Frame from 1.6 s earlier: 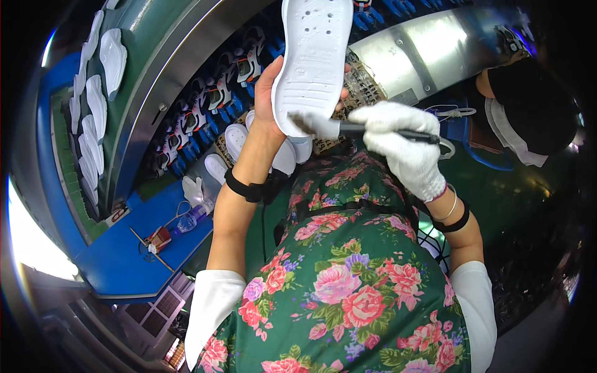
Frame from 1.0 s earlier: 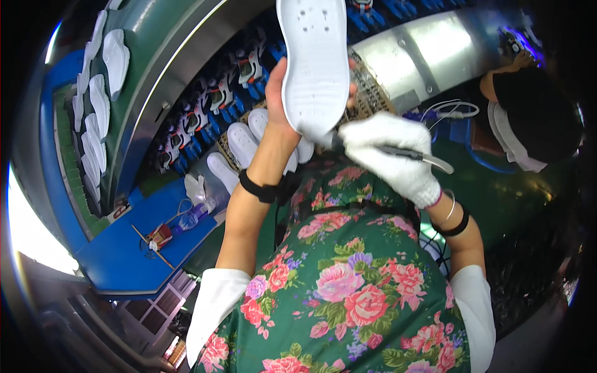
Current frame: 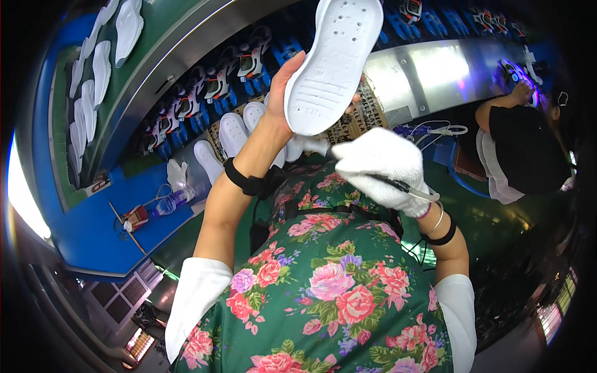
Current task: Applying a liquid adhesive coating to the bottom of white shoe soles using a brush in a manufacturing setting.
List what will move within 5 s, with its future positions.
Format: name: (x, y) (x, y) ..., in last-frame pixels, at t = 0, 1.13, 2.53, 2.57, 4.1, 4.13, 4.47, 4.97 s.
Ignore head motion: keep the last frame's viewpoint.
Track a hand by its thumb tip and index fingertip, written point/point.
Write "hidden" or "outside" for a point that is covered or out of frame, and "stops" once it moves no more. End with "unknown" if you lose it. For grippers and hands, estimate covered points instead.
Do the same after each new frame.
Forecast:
black-handled glue brush: (359, 163) (378, 123) (385, 125) (385, 125) (413, 126) (415, 127) (404, 124) (380, 129)
white shoe sole: (333, 63) outside stops
left hand: (296, 50)/(350, 52) (154, 25)/outside outside outside unknown
right hand: (352, 172)/(350, 165) (388, 125)/(389, 115) (390, 126)/(390, 116) (391, 127)/(391, 116) (418, 129)/(418, 120) (418, 129)/(418, 120) (406, 126)/(407, 117) (384, 129)/(384, 121)

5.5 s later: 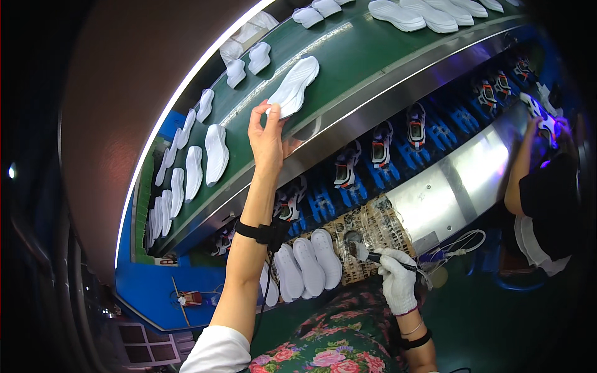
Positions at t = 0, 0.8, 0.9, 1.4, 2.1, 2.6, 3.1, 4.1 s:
black-handled glue brush: (382, 259) (386, 261) (385, 262) (383, 263) (382, 262) (342, 263) (322, 274) (318, 257)
white shoe sole: (293, 87) (269, 92) (267, 96) (268, 107) (317, 228) (330, 256) (334, 258) (328, 257)
left hand: (277, 106)/(275, 107) (268, 115)/(264, 97) (269, 112)/(267, 98) (263, 111)/(272, 101) (313, 248)/(334, 225) (289, 246)/(338, 235) (297, 253)/(347, 238) (289, 243)/(337, 230)
right hand: (385, 259)/(385, 252) (388, 261)/(389, 254) (388, 262)/(388, 254) (387, 263)/(387, 255) (390, 264)/(390, 253) (340, 269)/(340, 255) (325, 282)/(313, 271) (329, 278)/(315, 269)

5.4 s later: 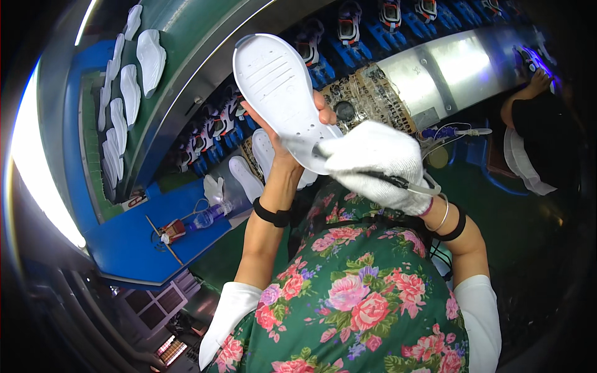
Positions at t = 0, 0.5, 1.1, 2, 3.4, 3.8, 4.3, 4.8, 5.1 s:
black-handled glue brush: (340, 160) (336, 161) (340, 171) (378, 137) (371, 104) (361, 127) (384, 137) (372, 162) (375, 165)
white shoe sole: (285, 103) (291, 91) (317, 104) (340, 117) (334, 84) (319, 69) (313, 66) (332, 72) (354, 72)
left hand: (239, 108)/(311, 84) (236, 91)/(307, 69) (266, 73)/(343, 86) (295, 112)/(335, 101) (298, 86)/(358, 69) (281, 79)/(351, 59) (272, 73)/(335, 43) (288, 71)/(357, 54) (302, 66)/(375, 59)
right hand: (341, 174)/(333, 164) (343, 181)/(332, 175) (344, 185)/(333, 179) (379, 144)/(375, 132) (378, 130)/(371, 118) (368, 147)/(359, 136) (381, 154)/(378, 141) (376, 175)/(373, 169) (379, 177)/(376, 174)

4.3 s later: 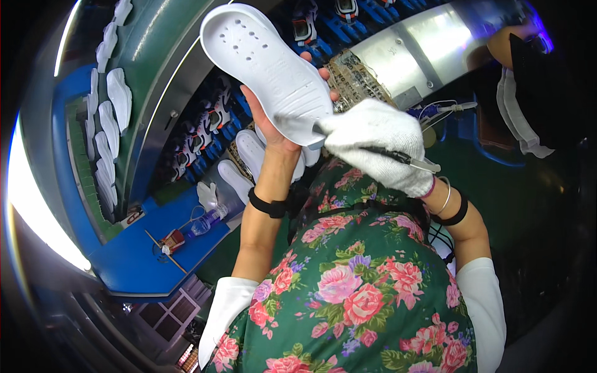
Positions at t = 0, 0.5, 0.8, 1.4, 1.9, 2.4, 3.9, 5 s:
black-handled glue brush: (340, 136) (333, 162) (337, 164) (336, 168) (373, 107) (396, 91) (403, 91) (269, 82)
white shoe sole: (269, 75) (286, 78) (306, 75) (331, 84) (333, 84) (220, 78) (127, 33) (127, 33)
white shoe sole: hidden hidden hidden hidden hidden hidden (225, 19) (299, 101)
left hand: (231, 89)/(287, 47) (242, 87)/(309, 54) (253, 80)/(326, 57) (293, 72)/(346, 75) (303, 79)/(346, 76) (168, 130)/(237, 52) (219, 62)/(213, 32) (244, 110)/(300, 70)
right hand: (341, 153)/(334, 142) (340, 174)/(335, 169) (344, 175)/(339, 173) (351, 184)/(339, 180) (374, 108)/(370, 96) (404, 104)/(401, 89) (408, 93)/(403, 82) (289, 112)/(260, 98)

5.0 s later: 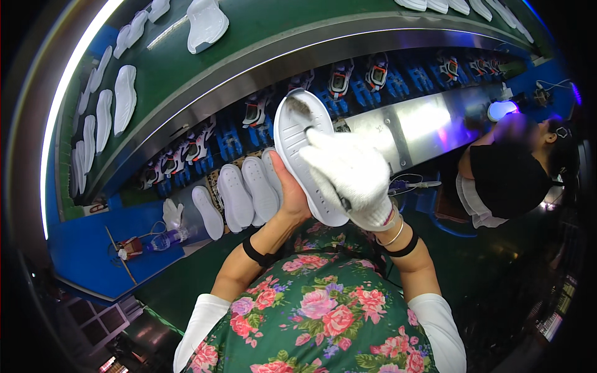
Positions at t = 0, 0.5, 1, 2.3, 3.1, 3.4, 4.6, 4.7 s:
black-handled glue brush: (319, 145) (308, 175) (317, 170) (322, 215) (353, 178) (359, 172) (348, 163) (344, 169)
white shoe sole: (310, 159) (296, 155) (289, 153) (306, 150) (325, 165) (325, 156) (314, 134) (314, 134)
left hand: (268, 152)/(315, 134) (258, 150)/(296, 133) (244, 143)/(301, 131) (263, 118)/(328, 135) (308, 155)/(333, 164) (287, 152)/(328, 149) (287, 134)/(336, 125) (285, 133)/(337, 124)
right hand: (322, 169)/(313, 154) (319, 183)/(315, 174) (323, 192)/(317, 184) (326, 233)/(317, 227) (357, 184)/(356, 177) (361, 179)/(361, 170) (349, 184)/(348, 173) (350, 185)/(349, 174)

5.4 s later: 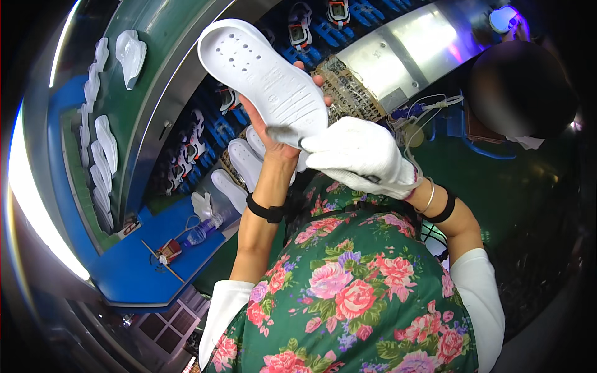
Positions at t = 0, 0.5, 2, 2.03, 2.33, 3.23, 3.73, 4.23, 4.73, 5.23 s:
black-handled glue brush: (319, 149) (329, 136) (356, 137) (355, 138) (366, 112) (388, 111) (403, 112) (405, 91) (335, 77) (319, 88)
white shoe sole: (267, 84) (281, 73) (283, 94) (273, 92) (157, 35) (158, 2) stops
white shoe sole: hidden hidden outside outside outside outside outside (302, 102) (317, 110) (315, 115)
left hand: (231, 97)/(293, 62) (240, 84)/(303, 57) (242, 104)/(296, 83) (227, 109)/(286, 80) (112, 79)/(167, 9) outside outside (298, 115)/(325, 95) (262, 110)/(326, 76) (264, 110)/(323, 80)
right hand: (326, 163)/(315, 157) (334, 152)/(329, 145) (356, 139)/(349, 127) (362, 140)/(356, 130) (368, 117)/(362, 105) (387, 113)/(384, 104) (399, 112)/(398, 104) (413, 99)/(409, 81) (343, 92)/(334, 71) (334, 116)/(318, 99)

